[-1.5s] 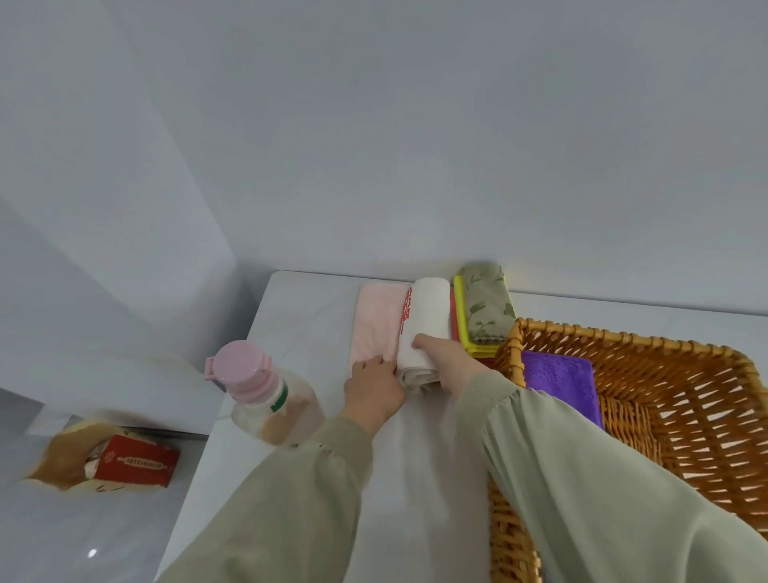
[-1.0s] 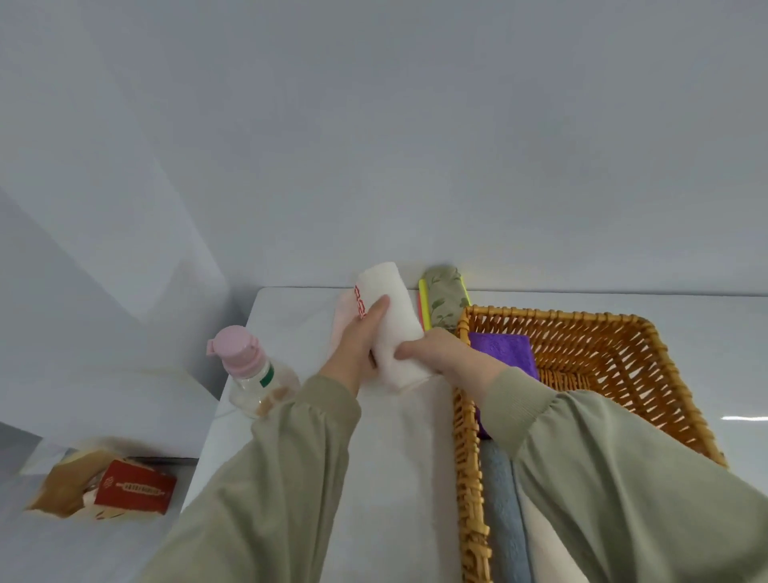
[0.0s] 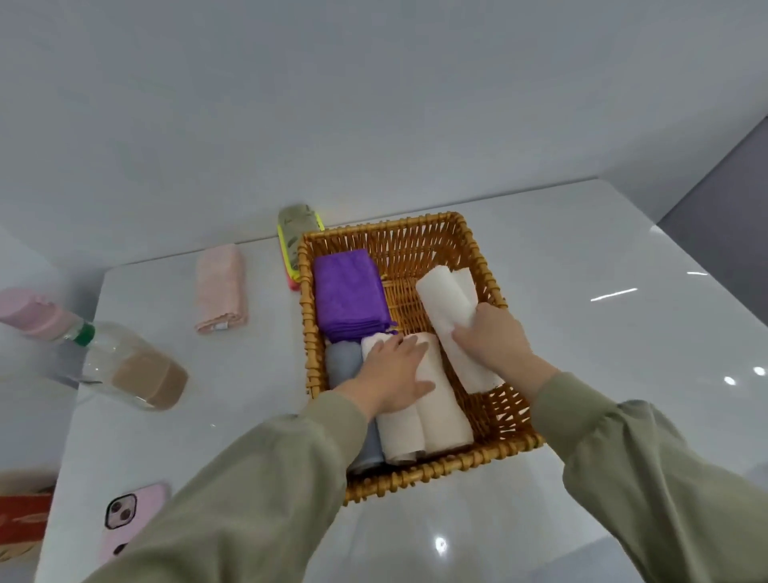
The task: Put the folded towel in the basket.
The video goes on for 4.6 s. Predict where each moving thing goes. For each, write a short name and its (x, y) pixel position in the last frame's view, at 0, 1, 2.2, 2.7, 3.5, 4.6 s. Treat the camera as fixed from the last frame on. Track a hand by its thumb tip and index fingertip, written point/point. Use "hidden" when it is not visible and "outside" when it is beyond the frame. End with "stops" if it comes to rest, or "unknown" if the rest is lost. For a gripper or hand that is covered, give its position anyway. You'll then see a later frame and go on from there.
white folded towel: (457, 325) (465, 379) (453, 378) stops
pink folded towel: (221, 287) (221, 287) (221, 287) (225, 287) (251, 288) (346, 288)
left hand: (431, 378)/(426, 342) (436, 396)/(429, 348) (356, 357)/(359, 337) (226, 316)/(219, 312) (230, 310)/(224, 304) (316, 270)/(320, 268)
right hand: (458, 326)/(473, 324) (472, 375)/(475, 366) (401, 331)/(393, 304) (269, 275)/(288, 249) (275, 283)/(286, 267) (341, 254)/(332, 254)

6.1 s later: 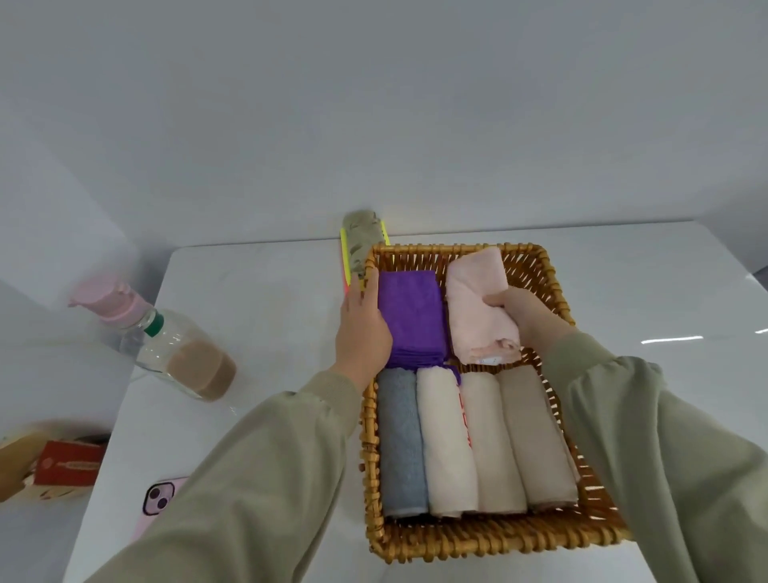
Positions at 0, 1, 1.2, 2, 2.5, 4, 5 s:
pink folded towel: (480, 307) (465, 319) (461, 317) (455, 302) (457, 311) stops
stack of green, yellow and coral cloths: (361, 239) (361, 239) (361, 239) (361, 239) (361, 239) (366, 238) (375, 167)
wicker basket: (480, 391) (480, 391) (480, 391) (480, 391) (480, 391) (469, 356) (474, 383)
left hand: (381, 306)/(374, 265) (418, 322)/(421, 298) (417, 321)/(420, 297) (414, 319)/(418, 296) (414, 320)/(418, 298) (370, 242)/(345, 264) (365, 193)/(347, 163)
right hand: (481, 299)/(483, 302) (470, 312)/(466, 324) (467, 319)/(472, 316) (442, 330)/(437, 301) (437, 348)/(448, 306) (409, 238)/(414, 245) (393, 187)/(414, 182)

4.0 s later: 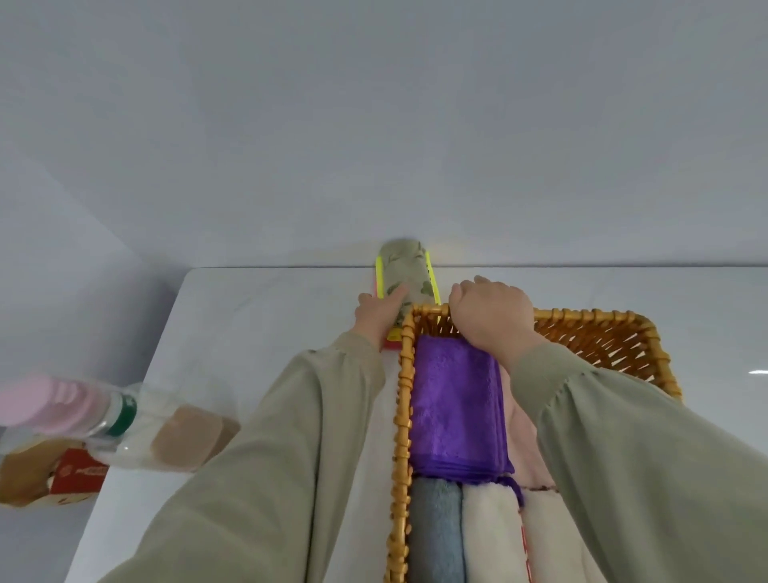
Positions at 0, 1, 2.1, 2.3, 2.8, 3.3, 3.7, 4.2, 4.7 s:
pink folded towel: (523, 439) (523, 439) (523, 439) (523, 439) (523, 439) (523, 439) (523, 439) (533, 428) (537, 427)
stack of green, yellow and coral cloths: (406, 279) (425, 223) (595, 444) (602, 422) (631, 413) (598, 385) (531, 380) (428, 376) (435, 374)
wicker basket: (534, 463) (551, 512) stops
left hand: (410, 283)/(378, 301) (411, 258)/(388, 213) (618, 421)/(572, 320) (620, 365)/(571, 326) (547, 460)/(559, 424) (566, 403)/(558, 378) (527, 369)/(522, 364) (404, 364)/(445, 359) (411, 365)/(445, 358)
right hand: (462, 289)/(466, 294) (453, 252)/(480, 230) (626, 519)/(590, 442) (642, 495)/(614, 422) (663, 427)/(695, 384) (636, 396)/(649, 364) (590, 388)/(589, 369) (525, 422)/(547, 424) (516, 418)/(551, 416)

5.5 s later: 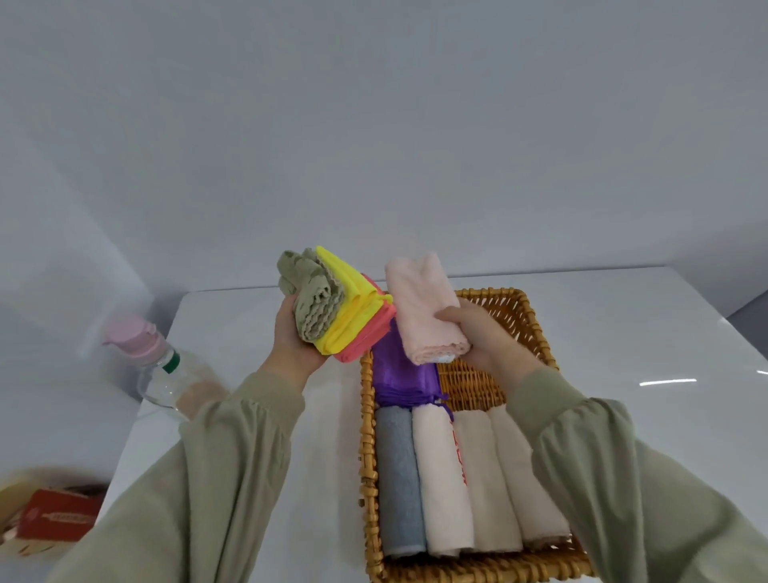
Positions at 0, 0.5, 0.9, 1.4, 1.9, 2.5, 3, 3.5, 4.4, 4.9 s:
pink folded towel: (426, 309) (398, 347) (388, 363) (400, 367) (400, 367) (400, 367) (400, 367) (400, 367) (421, 346) (409, 349)
stack of green, yellow and coral cloths: (332, 304) (333, 293) (338, 297) (362, 306) (423, 299) (485, 333) (481, 349) (474, 350) (483, 356) (490, 354)
left hand: (315, 286)/(341, 279) (314, 274)/(340, 267) (317, 280)/(342, 277) (344, 285)/(367, 287) (409, 277)/(412, 280) (487, 281)/(447, 273) (477, 344)/(444, 322) (474, 360)/(467, 350) (397, 328)/(392, 304) (399, 333)/(378, 319)
right hand: (433, 320)/(428, 308) (423, 347)/(437, 335) (382, 339)/(386, 309) (378, 350)/(380, 328) (482, 279)/(429, 308) (493, 350)/(485, 337) (494, 361)/(490, 360) (489, 366)/(508, 350) (462, 353)/(466, 332) (423, 359)/(409, 354)

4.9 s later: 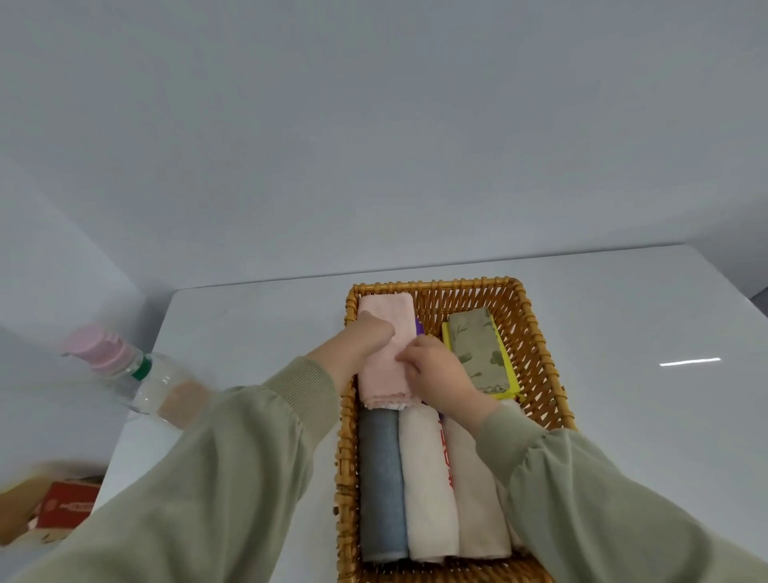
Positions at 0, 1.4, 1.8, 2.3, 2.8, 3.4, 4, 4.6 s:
pink folded towel: (386, 350) (441, 339) (460, 349) (430, 341) (433, 347) (435, 351) (434, 357) (703, 188)
left hand: (383, 330)/(363, 315) (437, 312)/(441, 300) (407, 368)/(401, 324) (406, 368)/(404, 329) (406, 363)/(406, 317) (411, 380)/(404, 337) (410, 377)/(403, 337) (415, 393)/(412, 355)
right hand: (409, 356)/(396, 351) (446, 328)/(437, 330) (469, 344)/(467, 326) (435, 357)/(441, 335) (431, 315)/(443, 314) (433, 375)/(444, 376) (433, 343)/(432, 316) (438, 392)/(437, 363)

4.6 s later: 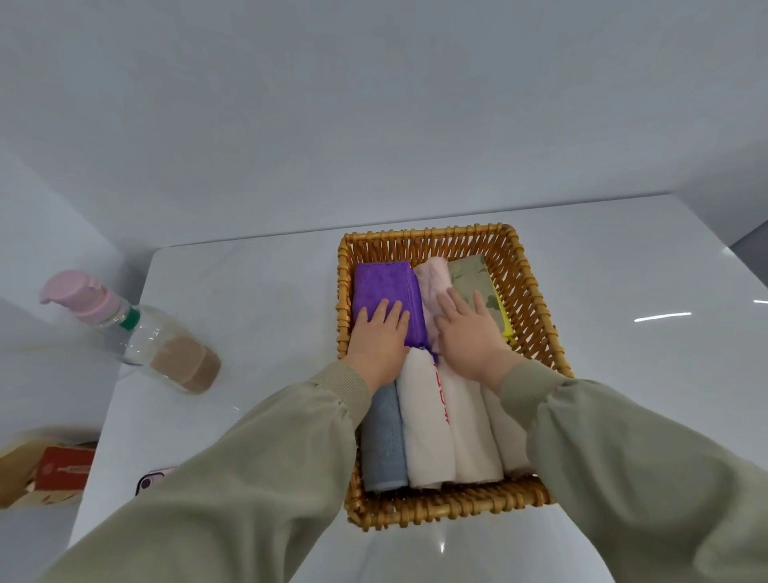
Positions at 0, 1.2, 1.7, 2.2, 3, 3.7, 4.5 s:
wicker basket: (446, 361) (493, 335) (681, 350) outside outside outside outside
left hand: (410, 339)/(406, 303) (397, 319)/(394, 311) (607, 307)/(608, 305) outside outside outside outside
right hand: (433, 337)/(431, 310) (609, 336)/(613, 336) outside outside outside outside outside

